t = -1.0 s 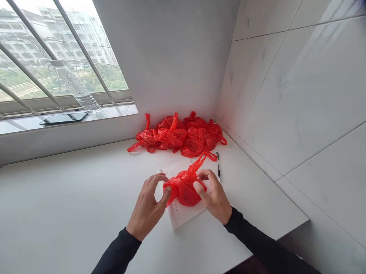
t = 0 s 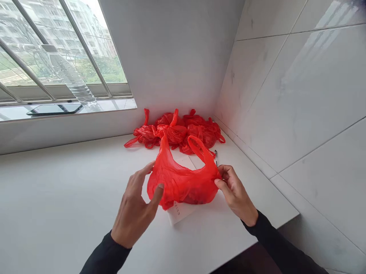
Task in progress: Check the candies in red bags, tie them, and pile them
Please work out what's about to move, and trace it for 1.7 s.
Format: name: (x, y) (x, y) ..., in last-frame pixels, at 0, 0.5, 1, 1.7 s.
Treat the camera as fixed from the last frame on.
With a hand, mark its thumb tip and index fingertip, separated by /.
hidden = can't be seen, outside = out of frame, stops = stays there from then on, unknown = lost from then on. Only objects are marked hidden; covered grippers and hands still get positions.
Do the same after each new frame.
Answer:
red plastic bag of candies: (183, 183) (187, 192) (184, 193) (186, 204)
left hand: (160, 182)/(155, 166) (154, 186)/(156, 187) (175, 194)/(165, 206) (171, 193)/(169, 205)
right hand: (216, 176)/(215, 172) (228, 180)/(228, 169) (210, 201)/(209, 209) (219, 204)/(208, 203)

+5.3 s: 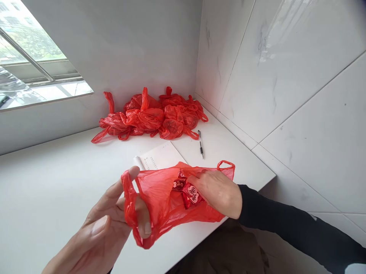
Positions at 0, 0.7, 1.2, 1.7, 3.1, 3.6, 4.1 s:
red plastic bag of candies: (174, 198) (169, 197) (174, 197) (168, 201) (178, 188) (196, 183) (194, 212)
left hand: (102, 218)/(121, 172) (102, 208)/(128, 167) (94, 206)/(123, 166) (88, 211)/(116, 168) (136, 195)/(121, 166) (165, 185)/(130, 142) (183, 180)/(182, 204)
right hand: (208, 188)/(191, 181) (182, 186)/(183, 186) unknown

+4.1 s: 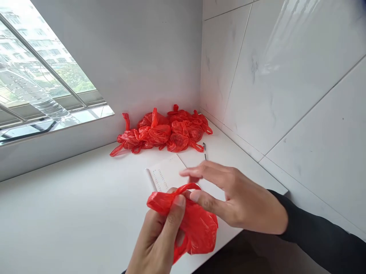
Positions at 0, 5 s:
red plastic bag of candies: (192, 222) (186, 131)
red plastic bag of candies: (178, 141) (177, 189)
right hand: (193, 198)/(182, 184) (192, 172)/(190, 172)

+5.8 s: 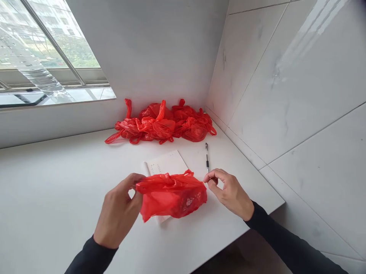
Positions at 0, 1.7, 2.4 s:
red plastic bag of candies: (173, 196) (178, 217) (169, 220)
left hand: (143, 188)/(150, 183) (172, 214)/(147, 221) (162, 205)/(164, 201)
right hand: (209, 183)/(203, 182) (199, 209)/(197, 209) (185, 200)/(187, 197)

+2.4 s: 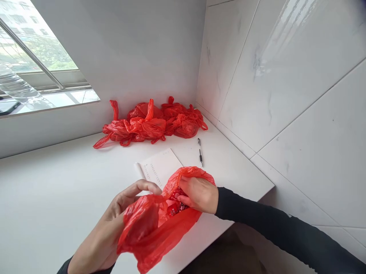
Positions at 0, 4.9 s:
red plastic bag of candies: (163, 217) (198, 237)
right hand: (180, 196)/(182, 193) (200, 212)/(183, 214)

